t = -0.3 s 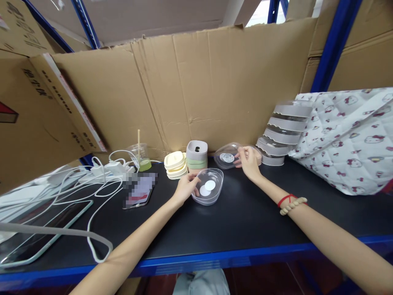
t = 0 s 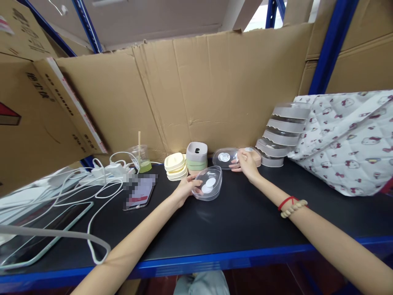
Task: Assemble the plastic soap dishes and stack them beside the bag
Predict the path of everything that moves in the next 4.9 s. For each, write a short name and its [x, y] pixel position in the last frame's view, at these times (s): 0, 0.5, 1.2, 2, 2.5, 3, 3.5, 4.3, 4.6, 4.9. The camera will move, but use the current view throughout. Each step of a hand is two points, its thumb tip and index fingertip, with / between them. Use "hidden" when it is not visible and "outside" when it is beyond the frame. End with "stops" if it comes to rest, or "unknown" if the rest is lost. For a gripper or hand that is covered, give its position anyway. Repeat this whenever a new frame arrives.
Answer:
cream drain tray: [174, 161] [174, 161] [174, 161] [174, 161] [174, 161] [174, 161] [174, 161] [164, 153] stops
clear plastic lid: [226, 158] [223, 155] [206, 174] hidden hidden hidden hidden hidden hidden hidden
clear plastic lid: [208, 184] [208, 183] [207, 184] [234, 142] [221, 163] [217, 160] stops
left hand: [202, 184]/[203, 176] [202, 185]/[202, 175] [201, 181]/[207, 173] [197, 170]/[197, 165] [203, 179]/[206, 174] [177, 164]/[176, 157] [170, 167]/[167, 168] [161, 157]/[166, 154] [161, 158]/[168, 154] [162, 155]/[169, 152]
right hand: [234, 153]/[237, 152] [226, 162]/[218, 152] [213, 176]/[208, 169] [240, 150]/[240, 137] [223, 168]/[213, 159] [216, 168]/[210, 156] [205, 158]/[203, 149] [196, 162]/[192, 154] [197, 160]/[193, 153] [195, 154]/[193, 147]

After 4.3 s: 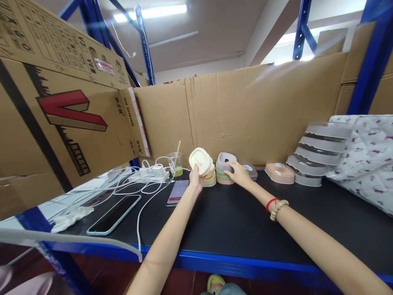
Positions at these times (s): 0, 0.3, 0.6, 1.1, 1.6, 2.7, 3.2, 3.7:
gray soap dish base: [227, 161] [227, 160] [227, 155] [233, 171] [239, 166] [230, 181] [225, 180] hidden
cream drain tray: [200, 161] [202, 160] [202, 160] [219, 167] [208, 164] [229, 182] [223, 180] hidden
left hand: [196, 164]/[200, 162] [196, 164]/[202, 162] [197, 162]/[203, 160] [213, 161]/[214, 162] [200, 162]/[205, 163] [228, 167]/[226, 171] [216, 171]/[218, 171] unknown
right hand: [225, 172]/[221, 164] [226, 170]/[222, 163] [225, 164]/[223, 157] [229, 172]/[231, 160] [240, 161]/[246, 160] [227, 170]/[232, 176] [237, 175]/[245, 163] [241, 172]/[243, 165]

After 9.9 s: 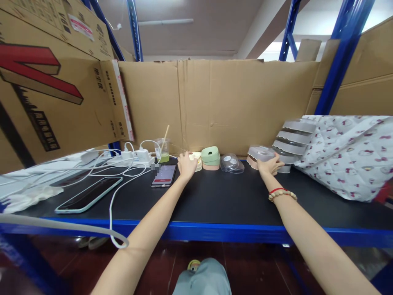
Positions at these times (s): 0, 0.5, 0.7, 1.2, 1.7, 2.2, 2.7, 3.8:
green soap dish base: [211, 153] [209, 154] [211, 155] [213, 156] [202, 151] [212, 156] [215, 162] [232, 145]
cream drain tray: [196, 157] [194, 160] [193, 160] [196, 163] [202, 160] [211, 157] [216, 162] [232, 146]
left hand: [194, 160]/[192, 155] [190, 161]/[189, 162] [191, 163]/[183, 160] [190, 162]/[189, 162] unknown
right hand: [257, 161]/[272, 153] [214, 165]/[212, 158] [216, 167]/[216, 162] [215, 166]/[215, 164] [207, 164]/[206, 161] [207, 156]/[210, 155] [218, 148]/[218, 155] [232, 152]/[235, 151]

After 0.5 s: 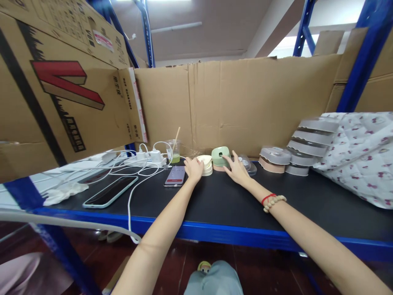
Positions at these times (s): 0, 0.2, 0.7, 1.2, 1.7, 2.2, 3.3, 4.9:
green soap dish base: [220, 155] [223, 156] [224, 157] [213, 153] [223, 158] [227, 163] [243, 147] [218, 158]
cream drain tray: [204, 161] [204, 161] [206, 164] [213, 161] [222, 158] [227, 163] [243, 147] [216, 157]
clear plastic lid: [247, 165] [247, 165] [247, 165] [247, 165] [247, 165] [247, 165] hidden [229, 154]
right hand: [224, 166]/[222, 159] [226, 168]/[226, 163] [226, 168]/[225, 165] [218, 165]/[216, 162] [218, 157]/[221, 156] [229, 149]/[229, 156] [243, 153]/[247, 152] [225, 156]/[225, 149]

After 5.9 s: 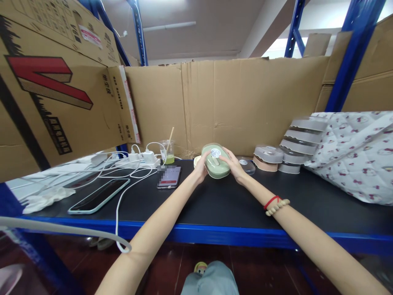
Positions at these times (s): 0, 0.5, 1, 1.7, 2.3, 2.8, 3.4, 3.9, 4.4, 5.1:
green soap dish base: [216, 162] [211, 155] [245, 140] [275, 148] [271, 145] stops
green soap dish base: [220, 160] [220, 160] [220, 160] [220, 160] [220, 160] [221, 161] [223, 161] [213, 155] [210, 154] [221, 165]
cream drain tray: [206, 163] [206, 163] [206, 163] [206, 163] [206, 163] [206, 163] [203, 163] [210, 168] [208, 167] [221, 165]
clear plastic lid: [216, 157] [211, 151] [246, 135] [275, 143] [271, 141] stops
left hand: [211, 151]/[216, 154] [205, 146]/[206, 146] [201, 147]/[205, 148] [202, 151]/[206, 153] [204, 161]/[205, 158] [204, 166]/[203, 164] [197, 165]/[194, 159] [206, 161]/[207, 158] [204, 151]/[207, 152] [218, 158]/[217, 161]
right hand: [217, 156]/[218, 147] [215, 157]/[215, 157] [250, 140]/[251, 144] [276, 144]/[290, 151] [271, 149]/[270, 147] [222, 173]/[219, 166] [223, 169]/[224, 166] [216, 163]/[217, 162] [215, 166]/[212, 164] [226, 152]/[227, 154]

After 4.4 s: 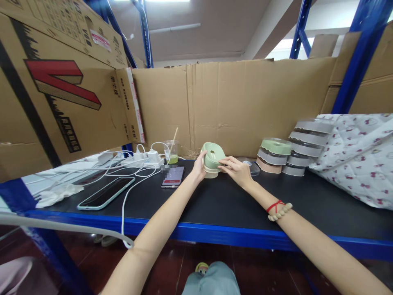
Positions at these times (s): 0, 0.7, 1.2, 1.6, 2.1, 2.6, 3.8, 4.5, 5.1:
green soap dish base: [214, 155] [225, 165] [221, 160] [236, 155] [224, 158] [210, 159] [212, 160] [220, 164] [218, 163]
cream drain tray: [211, 167] [225, 165] [220, 160] [236, 155] [224, 158] [210, 158] [212, 159] hidden hidden
clear plastic lid: [252, 167] [252, 167] [252, 167] [252, 167] [252, 167] [249, 164] [242, 158] [223, 159] [219, 160]
left hand: [208, 151]/[211, 152] [221, 158]/[220, 162] [215, 154]/[215, 158] [212, 171]/[204, 169] [209, 162]/[205, 160] [205, 158]/[206, 157] [208, 159]/[209, 157] [212, 152]/[222, 153] [214, 153]/[222, 153]
right hand: [218, 166]/[216, 165] [230, 153]/[231, 154] [218, 161]/[221, 160] [234, 157]/[238, 158] [229, 158]/[226, 157] [236, 164]/[237, 155] [237, 160]/[241, 155] [219, 162]/[220, 153] [219, 159]/[217, 154]

